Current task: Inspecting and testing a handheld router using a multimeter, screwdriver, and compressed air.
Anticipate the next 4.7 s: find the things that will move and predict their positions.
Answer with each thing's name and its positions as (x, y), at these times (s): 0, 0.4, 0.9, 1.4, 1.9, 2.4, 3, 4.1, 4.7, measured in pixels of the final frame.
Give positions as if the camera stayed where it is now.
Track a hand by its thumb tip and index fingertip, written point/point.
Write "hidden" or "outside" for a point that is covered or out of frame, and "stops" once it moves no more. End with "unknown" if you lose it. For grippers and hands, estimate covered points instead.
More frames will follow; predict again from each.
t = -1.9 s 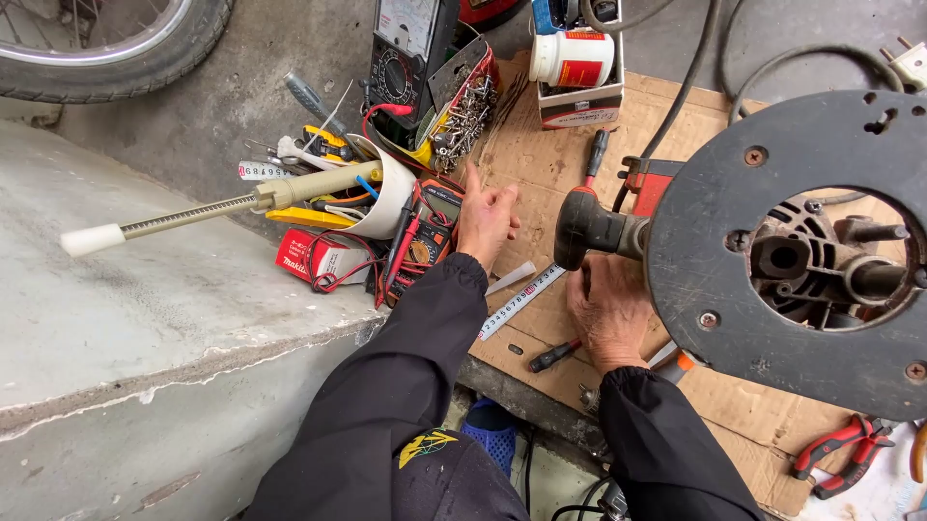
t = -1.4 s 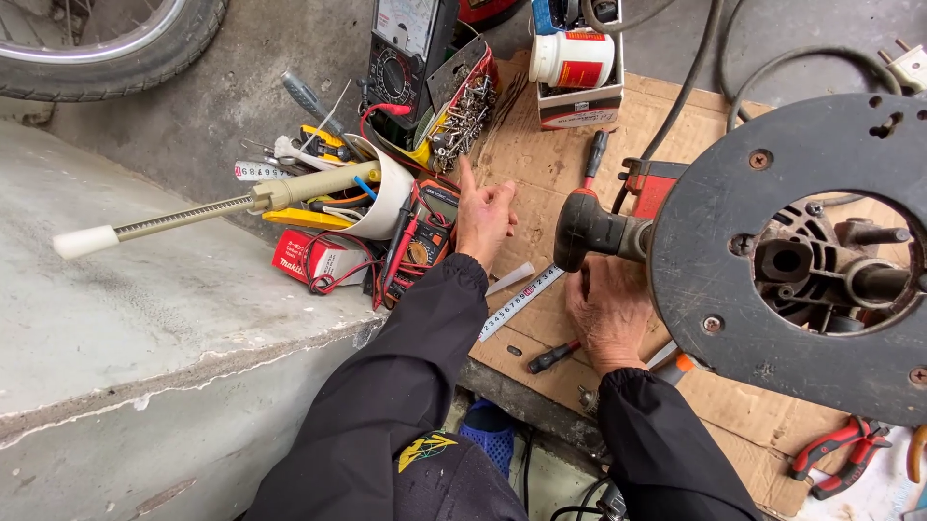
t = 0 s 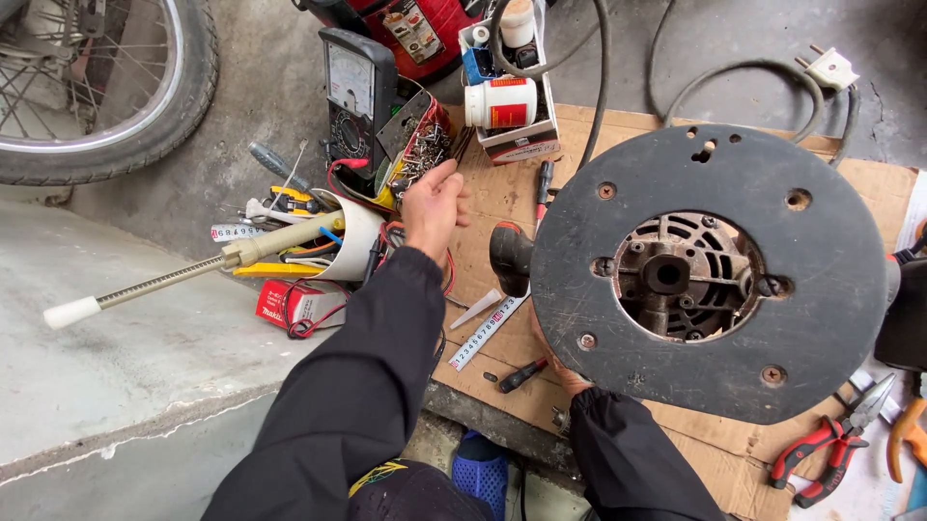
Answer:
left hand: (458, 178)/(455, 163) (439, 157)/(433, 149) (433, 142)/(443, 145) (440, 140)/(447, 144) (439, 138)/(447, 147) (418, 220)/(416, 220) (340, 397)/(319, 406) (412, 255)/(415, 248) (374, 174)/(378, 177)
right hand: (552, 296)/(559, 288) (560, 314)/(565, 308) (533, 292)/(538, 288) (543, 297)/(549, 306) (543, 295)/(552, 313) (532, 288)/(548, 307) (453, 452)/(461, 432) (522, 456)/(532, 427) (474, 436)/(479, 433)

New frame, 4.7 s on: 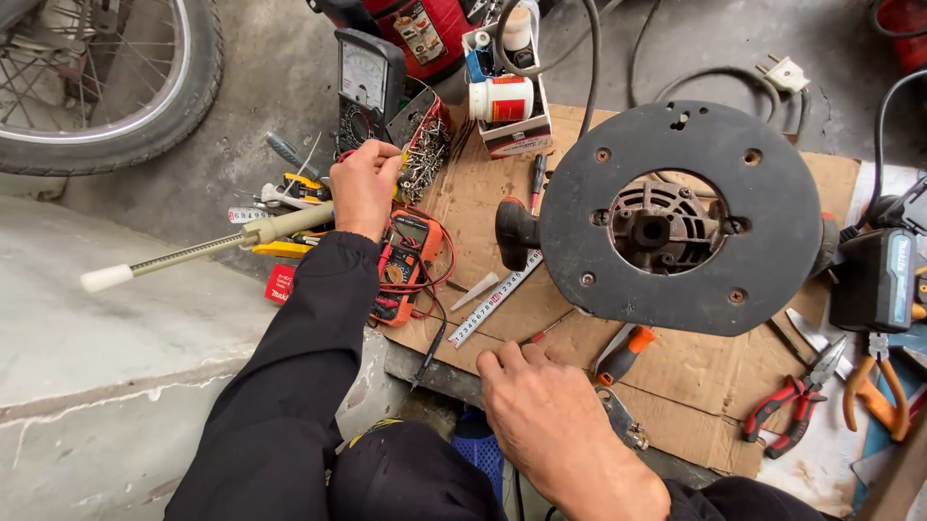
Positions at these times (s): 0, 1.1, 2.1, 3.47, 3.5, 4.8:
left hand: (396, 159)/(399, 162) (412, 144)/(330, 100) (403, 171)/(329, 94) (403, 172)/(384, 176) (403, 170)/(384, 176) (405, 159)/(388, 169)
right hand: (496, 389)/(501, 385) (508, 386)/(512, 368) (526, 382)/(537, 371) (533, 400)/(546, 371) stops

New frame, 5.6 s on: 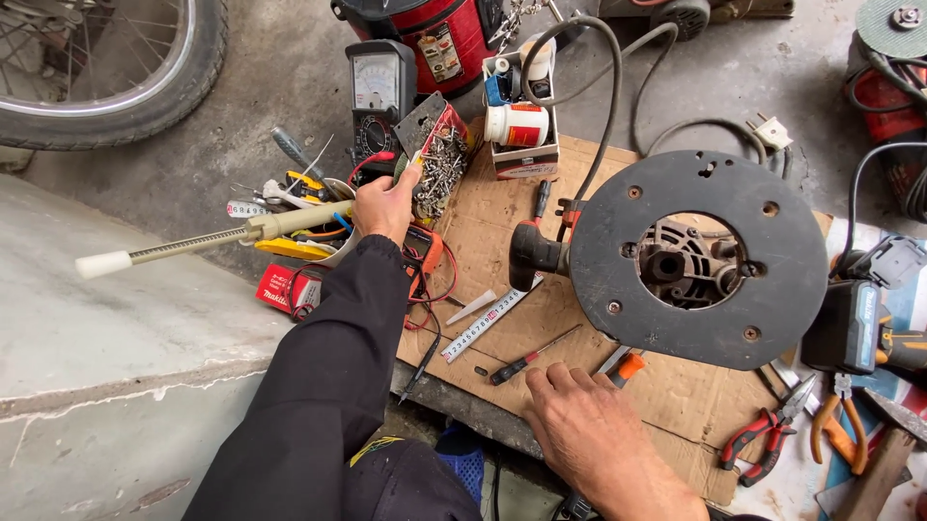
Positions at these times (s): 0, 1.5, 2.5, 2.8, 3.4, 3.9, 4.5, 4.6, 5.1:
left hand: (417, 168)/(386, 204) (414, 168)/(410, 191) (415, 166)/(411, 190) (415, 169)/(411, 192) (413, 173)/(410, 196) (405, 169)/(402, 188) stops
right hand: (528, 407)/(541, 387) (454, 168)/(453, 153) (454, 164)/(451, 158) (464, 178)/(467, 169) (461, 192)/(457, 186) (467, 188)/(458, 185) (467, 190)/(466, 175) stops

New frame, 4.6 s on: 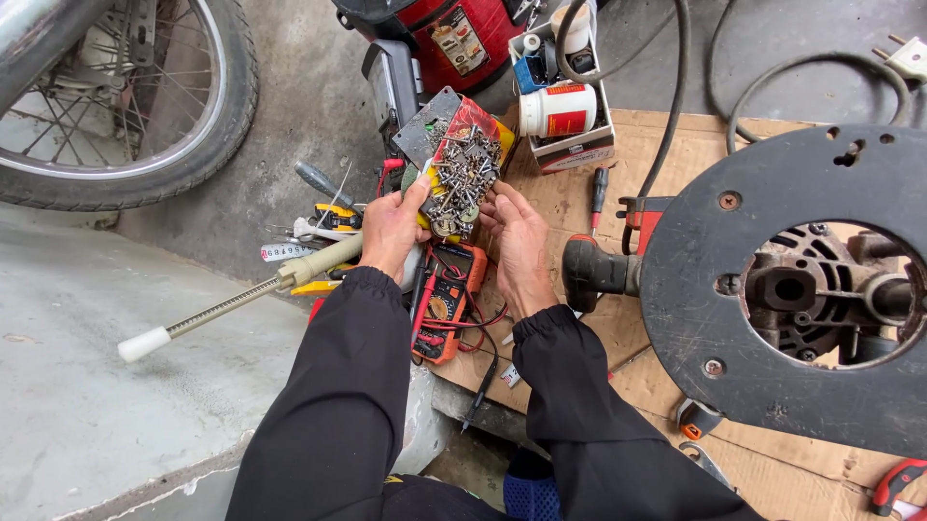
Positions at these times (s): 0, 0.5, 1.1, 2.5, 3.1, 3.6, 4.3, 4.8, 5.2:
right hand: (500, 197)/(498, 180) (497, 199)/(495, 182) (501, 177)/(506, 150) (499, 160)/(502, 137) (503, 166)/(513, 134) (490, 162)/(491, 128) (478, 169)/(470, 141) (471, 171)/(460, 150) (466, 166)/(456, 139)

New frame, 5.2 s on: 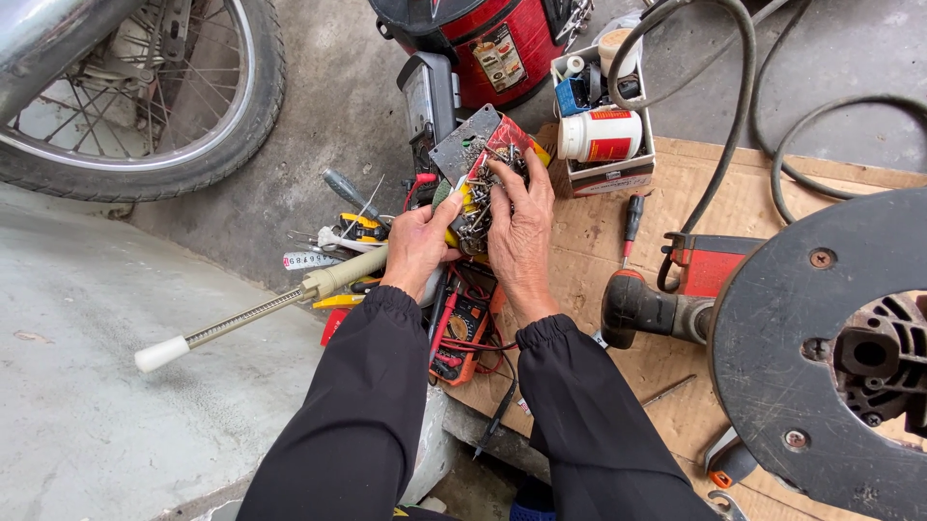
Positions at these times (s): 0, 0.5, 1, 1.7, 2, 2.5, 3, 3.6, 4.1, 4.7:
right hand: (495, 190)/(488, 162) (503, 190)/(504, 177) (497, 201)/(496, 182) (506, 197)/(507, 166) (492, 203)/(521, 180) (484, 197)/(509, 190) (517, 191)/(521, 195) (497, 212)/(508, 209) (481, 203)/(474, 190) (490, 202)/(480, 187)

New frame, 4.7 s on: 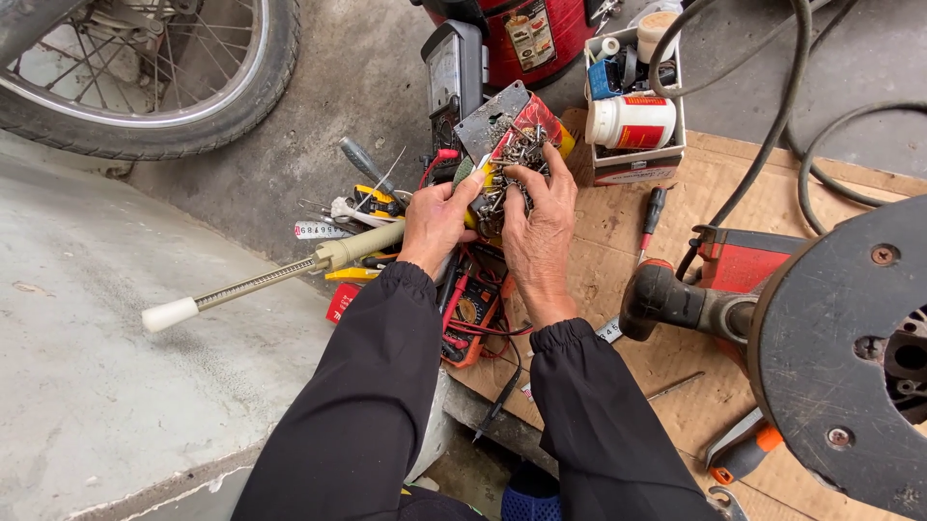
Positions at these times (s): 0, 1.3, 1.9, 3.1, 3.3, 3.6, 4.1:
right hand: (515, 187)/(506, 170) (512, 185)/(507, 179) (509, 197)/(496, 187) (534, 214)/(534, 201) (536, 216)/(535, 200) (517, 222)/(517, 203) (507, 226)/(504, 195)

